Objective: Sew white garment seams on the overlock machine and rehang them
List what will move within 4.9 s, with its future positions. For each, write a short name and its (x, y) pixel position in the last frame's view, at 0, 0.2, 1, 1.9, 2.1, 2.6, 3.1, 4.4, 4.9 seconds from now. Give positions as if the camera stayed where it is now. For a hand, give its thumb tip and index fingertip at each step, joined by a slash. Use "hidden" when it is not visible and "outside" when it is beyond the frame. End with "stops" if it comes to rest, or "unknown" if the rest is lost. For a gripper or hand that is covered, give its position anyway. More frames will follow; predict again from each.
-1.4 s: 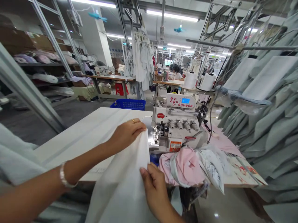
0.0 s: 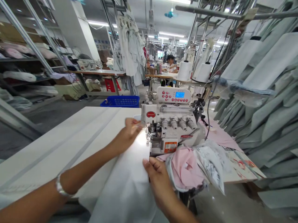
white and pale green garment: (128, 180) (128, 177) (132, 158) (133, 154) (134, 154) (133, 154) (126, 189) (132, 175) (124, 176)
left hand: (142, 127)/(135, 124) (124, 142)/(119, 138) (182, 161)/(182, 163) (188, 162)/(184, 164) (186, 157)/(185, 160) (180, 155)/(183, 157) (182, 150)/(185, 151) (145, 162)/(148, 148) (129, 141)/(127, 130)
right hand: (143, 162)/(144, 173) (143, 173)/(145, 185) (143, 179)/(142, 168) (143, 181)/(143, 188) (143, 181)/(143, 188) (143, 179)/(141, 188) (145, 182)/(145, 190) unknown

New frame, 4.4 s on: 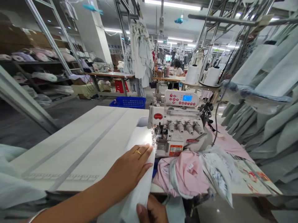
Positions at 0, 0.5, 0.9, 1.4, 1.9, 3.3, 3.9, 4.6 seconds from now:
white and pale green garment: (137, 173) (130, 174) (127, 176) (124, 158) (122, 169) (121, 146) (126, 142) (117, 145)
left hand: (150, 162)/(154, 149) (136, 140)/(134, 130) (107, 151)/(108, 150) (142, 95)/(134, 83) (100, 153)/(101, 150) (161, 169)/(162, 172) (152, 147)/(154, 149) (153, 147)/(152, 149)

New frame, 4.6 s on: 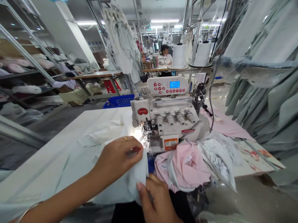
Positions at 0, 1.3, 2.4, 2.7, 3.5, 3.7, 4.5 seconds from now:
white and pale green garment: (95, 155) (94, 171) (99, 143) (88, 155) (74, 149) (59, 155) outside
left hand: (141, 148)/(142, 150) (94, 158)/(99, 154) (61, 66)/(56, 58) (132, 182)/(142, 164) (126, 130)/(141, 127) (109, 160)/(129, 151) outside
right hand: (140, 185)/(140, 197) (136, 185)/(133, 187) (138, 185)/(134, 193) (137, 174)/(133, 187) (124, 175)/(121, 190) (130, 168)/(126, 173) outside

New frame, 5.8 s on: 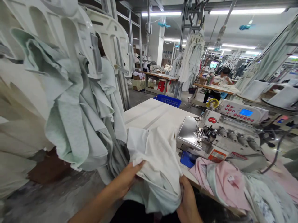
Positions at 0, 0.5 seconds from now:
left hand: (150, 163)/(149, 161) (144, 169)/(147, 159)
right hand: (175, 174)/(170, 170) (174, 168)/(173, 159)

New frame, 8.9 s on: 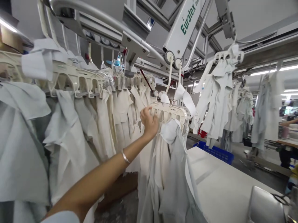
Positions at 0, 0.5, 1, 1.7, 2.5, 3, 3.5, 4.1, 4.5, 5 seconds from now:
white and pale green garment: (161, 173) (153, 172) (192, 207) (219, 191) (274, 208) outside outside outside outside outside
left hand: (156, 114)/(153, 107) (165, 124)/(160, 120) (274, 165)/(225, 158) (207, 114)/(227, 132) (210, 102)/(200, 107) unknown

